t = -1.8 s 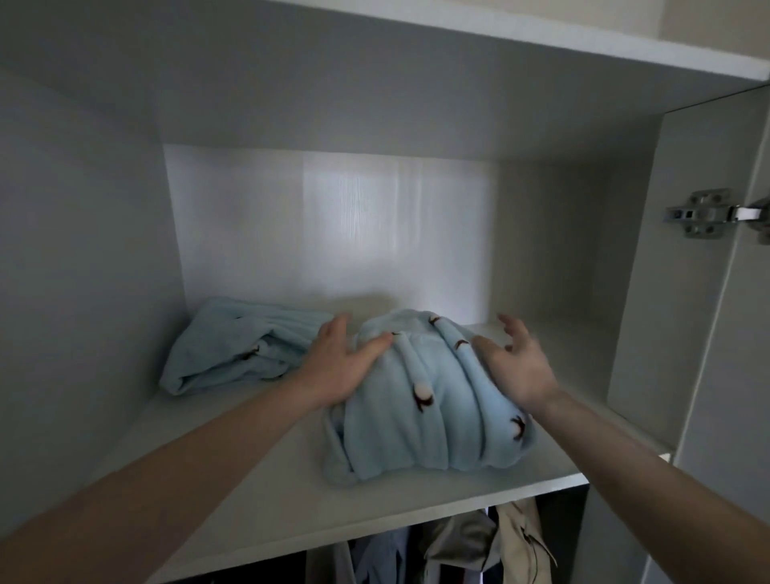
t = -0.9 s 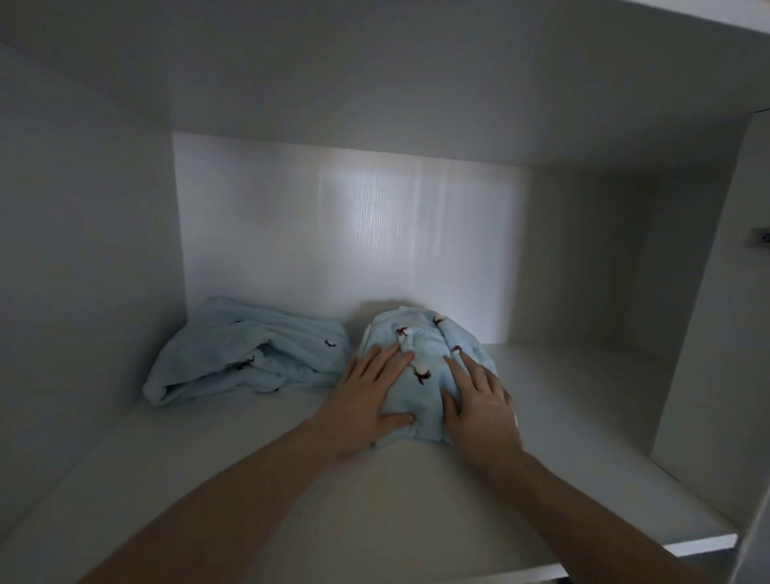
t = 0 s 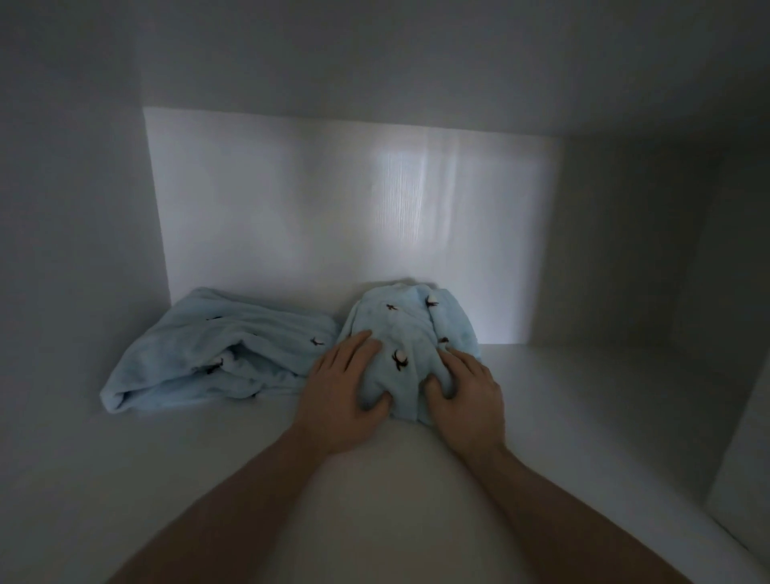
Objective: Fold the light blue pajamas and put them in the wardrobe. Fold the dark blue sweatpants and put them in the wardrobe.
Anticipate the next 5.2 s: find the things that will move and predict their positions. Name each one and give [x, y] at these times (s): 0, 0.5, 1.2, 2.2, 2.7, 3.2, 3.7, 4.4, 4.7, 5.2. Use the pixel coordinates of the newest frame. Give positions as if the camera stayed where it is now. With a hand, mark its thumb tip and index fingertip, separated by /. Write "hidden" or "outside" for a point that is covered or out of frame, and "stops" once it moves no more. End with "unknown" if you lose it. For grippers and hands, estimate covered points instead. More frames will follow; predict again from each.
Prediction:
folded light blue pajama top: [407, 349] [394, 348] [442, 495] hidden hidden hidden hidden hidden hidden hidden
right hand: [431, 381]/[437, 354] [437, 414]/[454, 359] unknown

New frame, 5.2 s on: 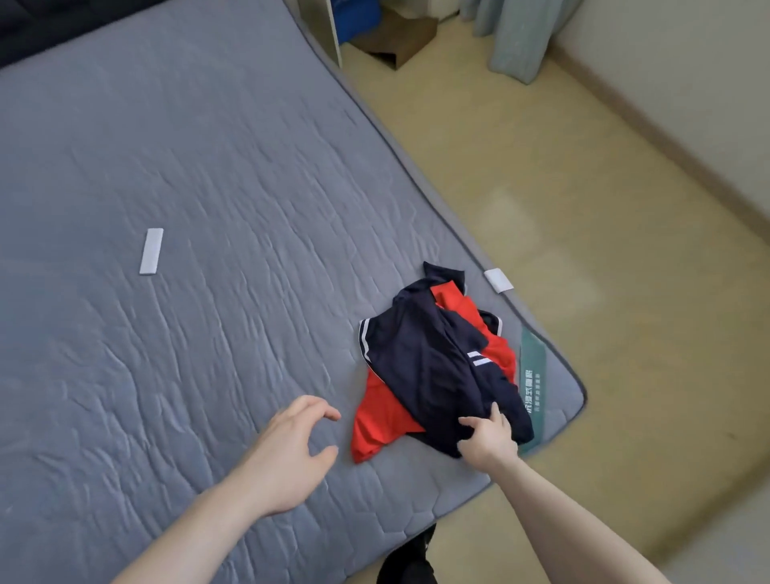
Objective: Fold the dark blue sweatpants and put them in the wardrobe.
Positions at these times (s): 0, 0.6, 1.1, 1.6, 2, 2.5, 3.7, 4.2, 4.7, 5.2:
dark blue sweatpants with white stripes: [439, 371] [413, 423] outside outside outside outside outside outside outside outside
left hand: [334, 446]/[340, 418] [306, 551]/[319, 508] outside outside unknown
right hand: [465, 444]/[458, 416] [457, 455]/[467, 463] outside unknown

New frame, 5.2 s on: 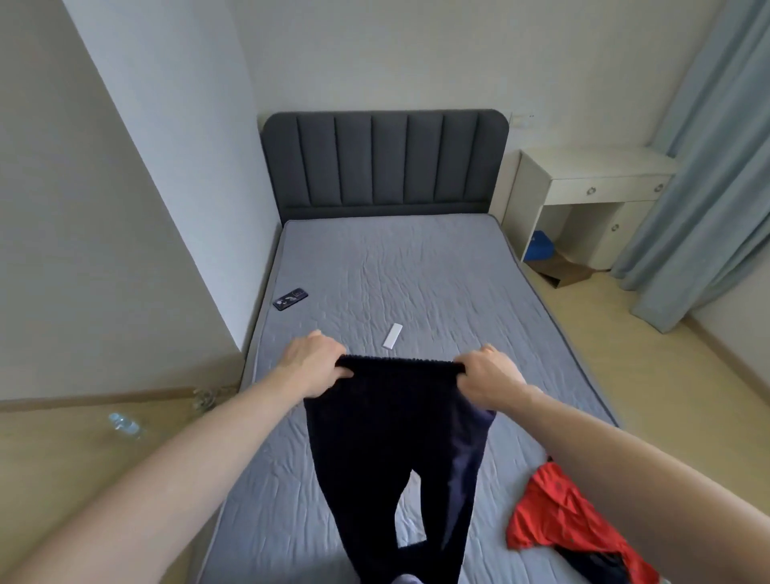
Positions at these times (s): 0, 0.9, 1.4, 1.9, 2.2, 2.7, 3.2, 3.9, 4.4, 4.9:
dark blue sweatpants with white stripes: [399, 440] [403, 302] [393, 459] [390, 481] [391, 482] [396, 474] [416, 466] [411, 452] [413, 426] [409, 423]
left hand: [358, 371]/[338, 366] [344, 290]/[329, 292] [373, 540]/[355, 540] outside outside [388, 561]/[370, 543] [466, 573]/[458, 541] [381, 434]/[341, 431] stops
right hand: [466, 374]/[459, 381] [474, 300]/[451, 301] [459, 534]/[438, 534] outside [440, 566]/[432, 548] [465, 571]/[455, 557] [486, 558]/[474, 544] [400, 443]/[404, 431] [436, 421]/[433, 423] [387, 399]/[387, 382]

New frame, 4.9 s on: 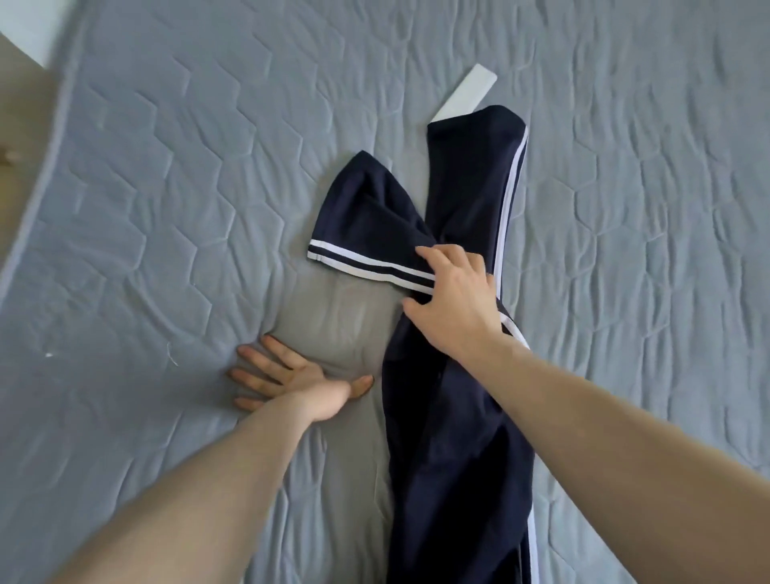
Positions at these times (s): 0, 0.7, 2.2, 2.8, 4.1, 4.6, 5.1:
dark blue sweatpants with white stripes: [455, 379] [451, 347] [448, 468] outside [468, 483] [471, 481] outside
left hand: [381, 365]/[255, 339] [385, 369]/[257, 347] outside outside outside outside outside
right hand: [406, 297]/[419, 244] [501, 207]/[508, 223] outside outside outside outside outside

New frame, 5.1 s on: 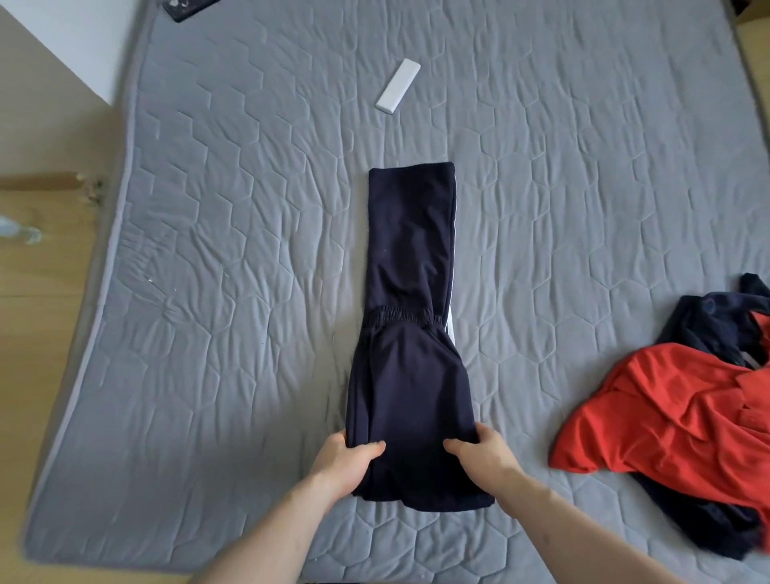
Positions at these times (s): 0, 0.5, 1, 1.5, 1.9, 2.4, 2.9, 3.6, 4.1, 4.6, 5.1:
dark blue sweatpants with white stripes: [411, 349] [405, 538] [398, 422] [402, 367] [402, 370] [429, 403] [432, 511] hidden hidden hidden hidden
left hand: [382, 442]/[377, 438] outside [343, 376]/[353, 403] [392, 316]/[370, 272] [405, 335]/[392, 300] [385, 382]/[369, 364] [335, 500]/[299, 452] unknown
right hand: [447, 442]/[448, 434] outside [475, 426]/[464, 437] [435, 439]/[448, 460] [410, 431]/[424, 435] [479, 412]/[497, 400] [532, 452]/[532, 421] unknown

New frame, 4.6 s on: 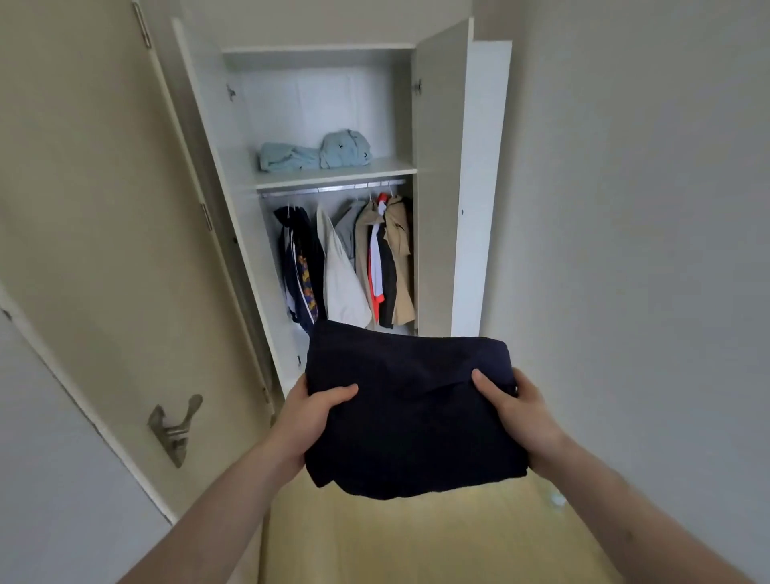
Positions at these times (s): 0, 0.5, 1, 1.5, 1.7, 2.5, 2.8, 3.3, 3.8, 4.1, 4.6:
dark blue sweatpants with white stripes: [413, 409] [367, 261] [356, 200] [370, 170] [371, 160] [378, 150] [382, 149] [383, 142] [391, 144] [389, 146] [385, 142]
left hand: [358, 389]/[344, 366] [328, 249]/[318, 242] [329, 192]/[324, 186] [348, 161]/[342, 159] [351, 152]/[343, 150] [365, 150]/[366, 155] [375, 153]/[372, 158] [378, 148]/[379, 145] [366, 143]/[363, 138] [365, 156]/[360, 147] [364, 156]/[359, 147]
right hand: [474, 371]/[478, 368] [409, 235]/[416, 235] [389, 182]/[397, 186] [394, 155]/[400, 159] [393, 144]/[398, 148] [387, 135]/[395, 134] [392, 132]/[397, 127] [385, 151]/[387, 145] [389, 152]/[397, 153] [388, 154]/[394, 154] [387, 152]/[396, 145]

